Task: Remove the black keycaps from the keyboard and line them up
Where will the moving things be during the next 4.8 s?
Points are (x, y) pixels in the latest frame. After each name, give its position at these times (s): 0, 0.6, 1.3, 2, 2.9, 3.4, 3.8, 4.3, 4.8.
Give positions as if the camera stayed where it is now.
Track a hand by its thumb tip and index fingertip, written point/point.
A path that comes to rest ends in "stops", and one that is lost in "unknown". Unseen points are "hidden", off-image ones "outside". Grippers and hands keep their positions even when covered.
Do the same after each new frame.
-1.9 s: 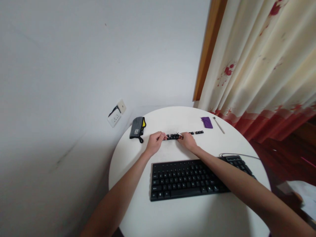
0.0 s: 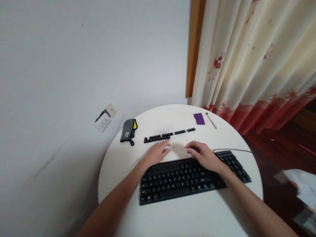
wire keycap puller: (193, 147) (191, 149) (184, 152) (185, 150) (189, 148) (189, 148) (190, 147) (182, 152) (178, 135)
small black keycap: hidden hidden hidden hidden hidden (180, 158) (179, 157) (177, 157) (174, 139)
left hand: (170, 150)/(172, 146) (170, 151)/(172, 148) (173, 154)/(176, 154) (174, 156)/(177, 155) (180, 159)/(184, 156) (181, 160)/(184, 158) (181, 160)/(182, 156) (180, 162)/(177, 158) (150, 135)/(156, 138)
right hand: (188, 149)/(186, 149) (187, 152)/(185, 152) (181, 152)/(184, 160) (182, 151)/(181, 159) (184, 147)/(180, 152) (183, 147)/(182, 156) (186, 146)/(184, 151) (178, 158)/(177, 158) (176, 140)/(176, 138)

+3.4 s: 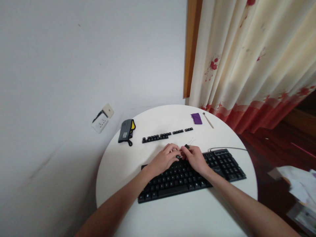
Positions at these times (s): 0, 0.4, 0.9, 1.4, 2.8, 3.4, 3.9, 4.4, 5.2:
wire keycap puller: (187, 147) (188, 146) (180, 151) (176, 134) (172, 133) (188, 143) (185, 154) (181, 156) (187, 149)
small black keycap: (178, 157) (177, 156) (176, 155) (173, 139) (170, 136) stops
left hand: (179, 159)/(182, 157) (179, 158)/(180, 155) (178, 161)/(176, 157) (148, 134)/(155, 138) (149, 135)/(154, 139) (156, 139)/(160, 144) (163, 144)/(166, 150) (166, 146)/(167, 152) (178, 160)/(179, 159)
right hand: (182, 146)/(181, 155) (185, 145)/(182, 150) (177, 157)/(175, 157) (174, 139)/(174, 138) (169, 139)/(172, 140) (187, 141)/(181, 144) (181, 158)/(181, 162) (179, 156)/(181, 163) (183, 149)/(179, 154)

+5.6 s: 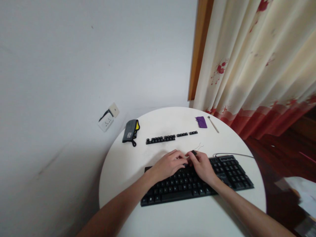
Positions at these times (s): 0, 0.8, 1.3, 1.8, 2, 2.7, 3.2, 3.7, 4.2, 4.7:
wire keycap puller: (194, 153) (189, 158) (182, 136) (181, 136) (181, 136) (180, 136) (187, 133) (202, 152) (196, 158) (193, 146)
small black keycap: (182, 160) (181, 159) (178, 140) (178, 139) stops
left hand: (185, 166)/(190, 166) (183, 162)/(183, 157) (161, 139)/(166, 144) (161, 139)/(165, 144) (161, 139)/(165, 144) (163, 140)/(166, 145) (162, 140)/(166, 145) (171, 148)/(173, 154) (172, 149)/(174, 155) (175, 152)/(177, 153)
right hand: (188, 152)/(185, 157) (183, 162)/(183, 161) (181, 142)/(180, 140) (180, 141)/(180, 141) (179, 140)/(180, 141) (178, 140)/(179, 141) (183, 133)/(182, 136) (198, 155)/(196, 157) (192, 160)/(192, 165) (190, 146)/(190, 153)

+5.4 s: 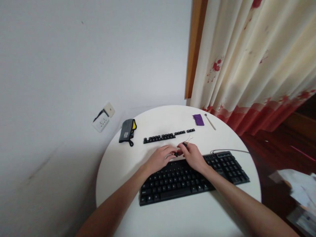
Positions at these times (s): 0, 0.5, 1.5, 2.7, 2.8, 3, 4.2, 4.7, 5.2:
wire keycap puller: (185, 144) (186, 145) (186, 138) (179, 133) (179, 133) (179, 133) (197, 149) (197, 159) (198, 151)
small black keycap: (176, 154) (179, 158) (183, 143) (177, 136) stops
left hand: (176, 157)/(179, 154) (178, 158)/(182, 157) (169, 145)/(170, 150) (162, 141)/(167, 146) (162, 141)/(167, 147) (162, 141)/(167, 147) (164, 142)/(168, 149) (167, 143)/(170, 151) (168, 145)/(171, 152)
right hand: (180, 144)/(177, 149) (181, 144)/(180, 151) (184, 143)/(184, 143) (179, 138)/(180, 138) (179, 138)/(180, 138) (179, 138)/(179, 138) (195, 149)/(189, 149) (193, 162)/(192, 167) (194, 152)/(197, 161)

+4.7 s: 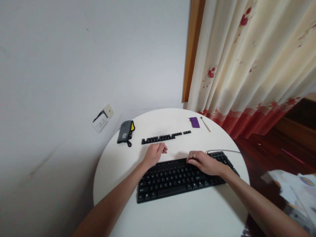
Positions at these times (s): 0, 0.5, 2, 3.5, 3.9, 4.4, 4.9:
wire keycap puller: (193, 158) (193, 151) (182, 145) (183, 137) (181, 134) stops
small black keycap: hidden hidden (175, 155) (180, 140) (177, 137) stops
left hand: (164, 143)/(167, 151) (166, 145)/(168, 152) (175, 157)/(178, 156) (163, 143)/(166, 148) stops
right hand: (189, 160)/(188, 165) (190, 152)/(192, 160) (178, 145)/(174, 150) (182, 142)/(182, 140) (180, 139)/(180, 139) stops

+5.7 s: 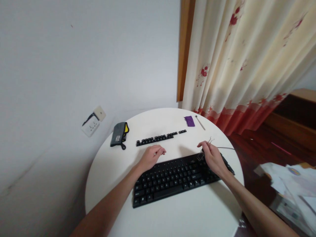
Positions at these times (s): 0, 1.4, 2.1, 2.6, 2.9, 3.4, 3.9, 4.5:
wire keycap puller: (206, 147) (200, 154) (194, 149) (179, 147) (187, 142) (187, 143) (178, 151) (181, 135)
wide black keycap: hidden hidden (183, 155) (168, 152) (168, 158) (168, 159) (168, 150) (178, 138)
left hand: (164, 149)/(166, 154) (168, 153)/(168, 160) (170, 156)/(172, 152) (169, 153)/(169, 149) (163, 149)/(165, 147) (168, 160)/(172, 159) (169, 153)/(169, 148) (161, 146)/(163, 146)
right hand: (204, 143)/(198, 146) (194, 152)/(193, 160) (187, 147)/(185, 153) (172, 145)/(169, 147) (182, 140)/(178, 143) (182, 142)/(177, 145) (171, 152)/(171, 151) (180, 141)/(181, 139)

